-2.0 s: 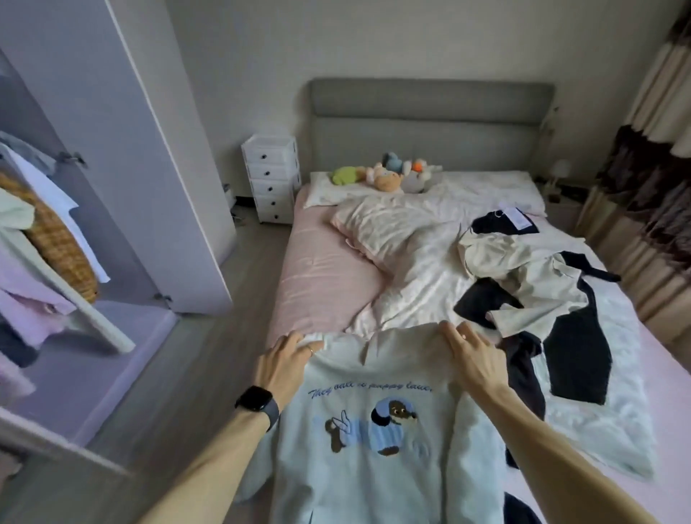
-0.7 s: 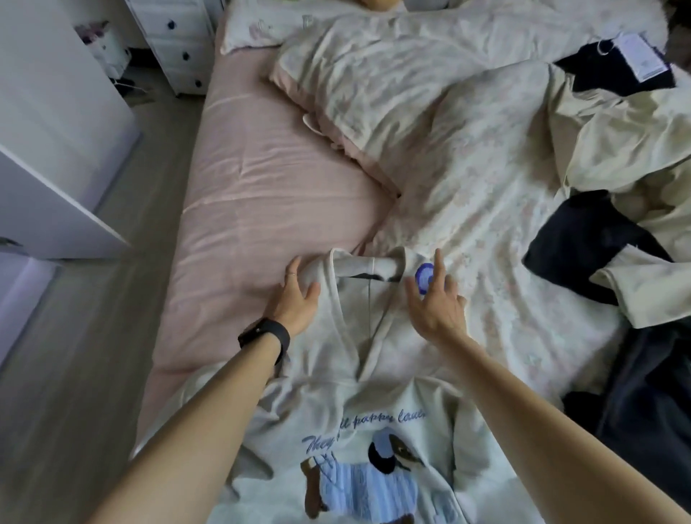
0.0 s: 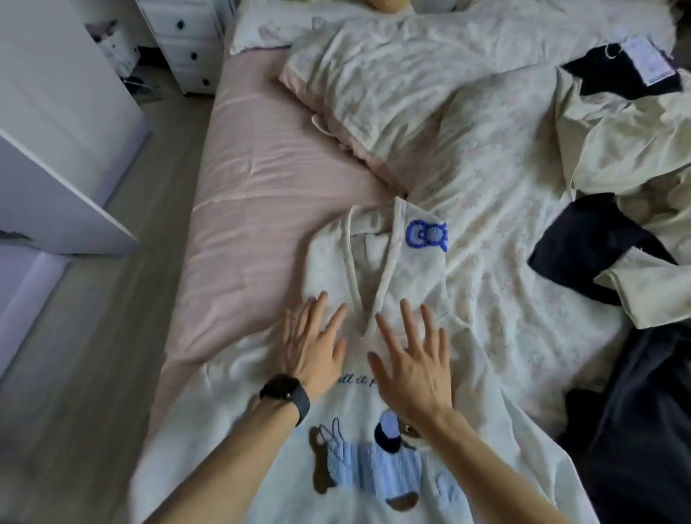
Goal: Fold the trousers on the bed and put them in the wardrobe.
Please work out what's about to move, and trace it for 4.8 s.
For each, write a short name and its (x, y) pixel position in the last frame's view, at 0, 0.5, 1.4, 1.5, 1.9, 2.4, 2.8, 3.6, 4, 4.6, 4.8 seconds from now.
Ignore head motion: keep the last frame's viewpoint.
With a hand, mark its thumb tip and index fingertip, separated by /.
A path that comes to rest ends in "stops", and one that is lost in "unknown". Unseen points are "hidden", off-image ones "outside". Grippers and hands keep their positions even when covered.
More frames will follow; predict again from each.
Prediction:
light grey hoodie with dog print: (367, 470) outside outside outside outside outside outside outside outside outside outside
left hand: (340, 340)/(341, 307) outside outside outside outside outside outside outside outside outside outside
right hand: (372, 350)/(383, 312) outside outside outside outside outside outside outside outside outside outside

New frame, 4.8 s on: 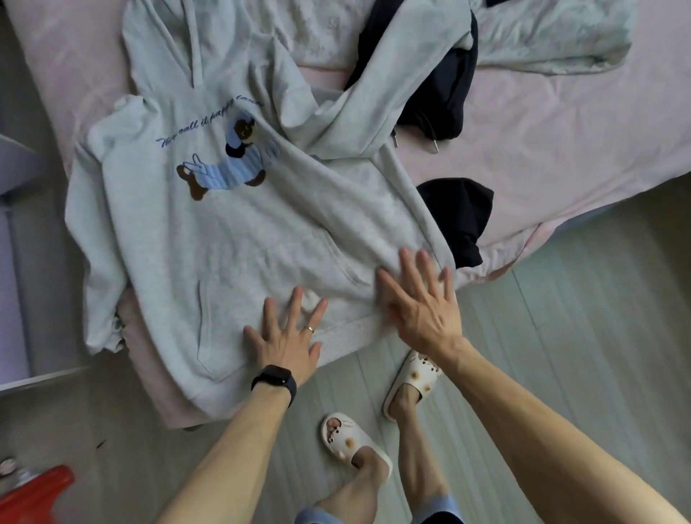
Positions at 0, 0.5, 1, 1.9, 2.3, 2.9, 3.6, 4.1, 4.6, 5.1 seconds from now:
light grey hoodie with dog print: (246, 221) (251, 191) (251, 88) outside outside (235, 181) (217, 157) (257, 106) (251, 116) (245, 158)
left hand: (322, 340)/(321, 297) (313, 200)/(313, 161) (342, 60)/(340, 68) (495, 44)/(492, 8) outside (202, 243)/(195, 244) (259, 128)/(238, 109) (293, 10)/(290, 31) (315, 134)/(303, 96) (269, 205)/(254, 179)
right hand: (392, 309)/(383, 268) (387, 178)/(409, 157) (462, 6)/(462, 3) outside outside (330, 226)/(323, 182) (332, 103)/(332, 129) (369, 91)/(380, 100) (342, 108)/(360, 87) (318, 104)/(329, 76)

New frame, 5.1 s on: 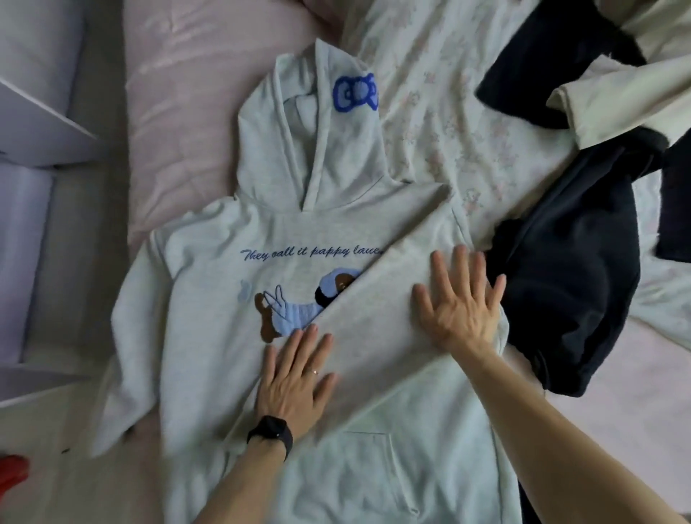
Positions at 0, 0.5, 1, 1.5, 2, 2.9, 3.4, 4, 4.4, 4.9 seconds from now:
light grey hoodie with dog print: (329, 362) (297, 363) (223, 368) (23, 440) (194, 387) (340, 372) (341, 381) (329, 354) (296, 354) (313, 316)
left hand: (330, 374)/(323, 335) (139, 433)/(116, 409) (78, 436)/(85, 441) outside outside (329, 450)/(350, 399) (326, 470)/(340, 409) (198, 355)/(201, 341) (180, 341)/(173, 292) (233, 222)/(235, 218)
right hand: (423, 286)/(444, 254) (182, 377)/(199, 324) (107, 395)/(101, 350) outside (141, 336)/(81, 339) (469, 462)/(468, 429) (413, 501)/(393, 442) (225, 243)/(258, 225) (211, 285)/(221, 242) (301, 219)/(317, 202)

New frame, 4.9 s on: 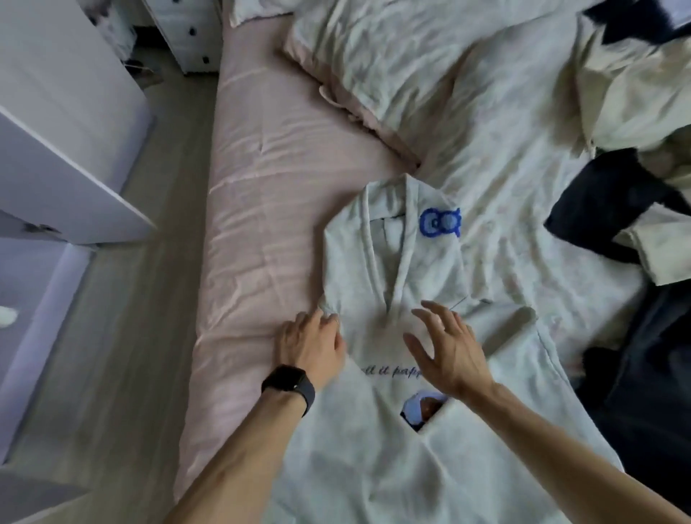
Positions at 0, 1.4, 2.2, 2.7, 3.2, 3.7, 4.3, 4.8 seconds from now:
light grey hoodie with dog print: (416, 443) outside outside outside outside outside outside outside
left hand: (336, 333)/(333, 326) (376, 468)/(386, 442) (440, 504)/(421, 448) outside outside outside outside outside
right hand: (407, 336)/(414, 316) (521, 454)/(520, 448) (469, 513)/(458, 453) (549, 516)/(556, 474) (572, 420)/(579, 396) (460, 460)/(446, 446) (261, 475)/(258, 434) outside/(327, 503)

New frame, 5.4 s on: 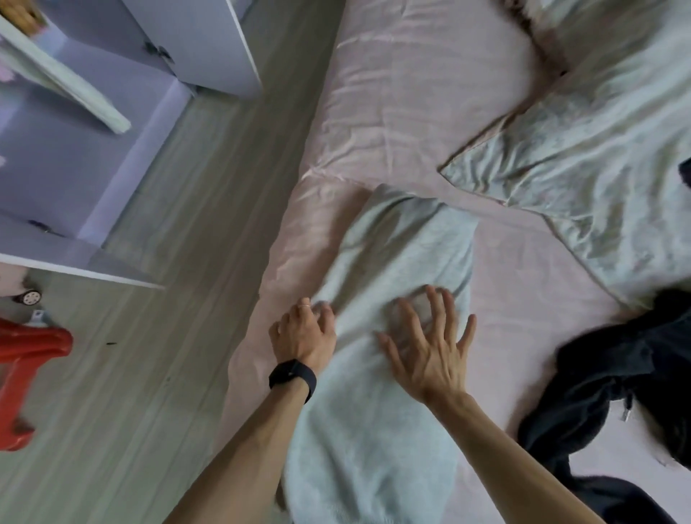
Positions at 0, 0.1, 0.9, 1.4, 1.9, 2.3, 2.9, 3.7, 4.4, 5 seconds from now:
light grey hoodie with dog print: (380, 357) (387, 349) (395, 312) (397, 305) (395, 339) (387, 347) (387, 425) outside (395, 351) (401, 367)
left hand: (321, 304)/(308, 301) (336, 285)/(320, 286) (395, 191)/(385, 182) (401, 179)/(395, 164) (397, 297)/(400, 260) (318, 439)/(306, 393) (279, 513)/(287, 502) (348, 456)/(325, 440) (338, 257)/(324, 270) (454, 364)/(432, 341)
right hand: (385, 336)/(404, 299) (389, 312)/(409, 271) (421, 232)/(444, 206) (420, 237)/(445, 208) (418, 303)/(441, 270) (396, 461)/(445, 426) outside outside (486, 290)/(479, 320) (446, 479)/(475, 409)

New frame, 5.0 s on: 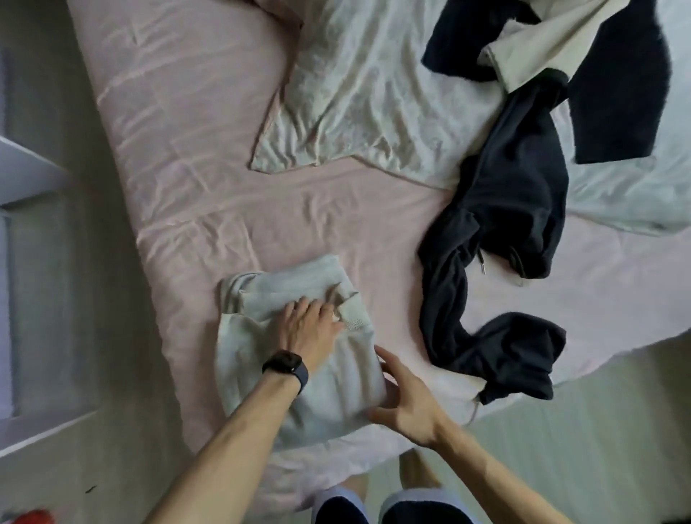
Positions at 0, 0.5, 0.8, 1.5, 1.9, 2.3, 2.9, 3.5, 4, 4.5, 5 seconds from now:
light grey hoodie with dog print: (300, 357) (316, 347) (309, 340) (295, 331) (295, 336) (293, 336) (280, 343) hidden hidden hidden hidden
left hand: (342, 326)/(323, 317) (311, 251)/(301, 246) (328, 269)/(314, 257) (304, 324)/(289, 293) (278, 339)/(233, 321) (288, 331)/(236, 314) (258, 343)/(230, 314) unknown
right hand: (366, 418)/(371, 349) (367, 356)/(386, 379) (366, 360)/(387, 339) (310, 313)/(317, 278) (313, 322)/(348, 286) (302, 332)/(334, 290) (288, 341)/(317, 291) unknown

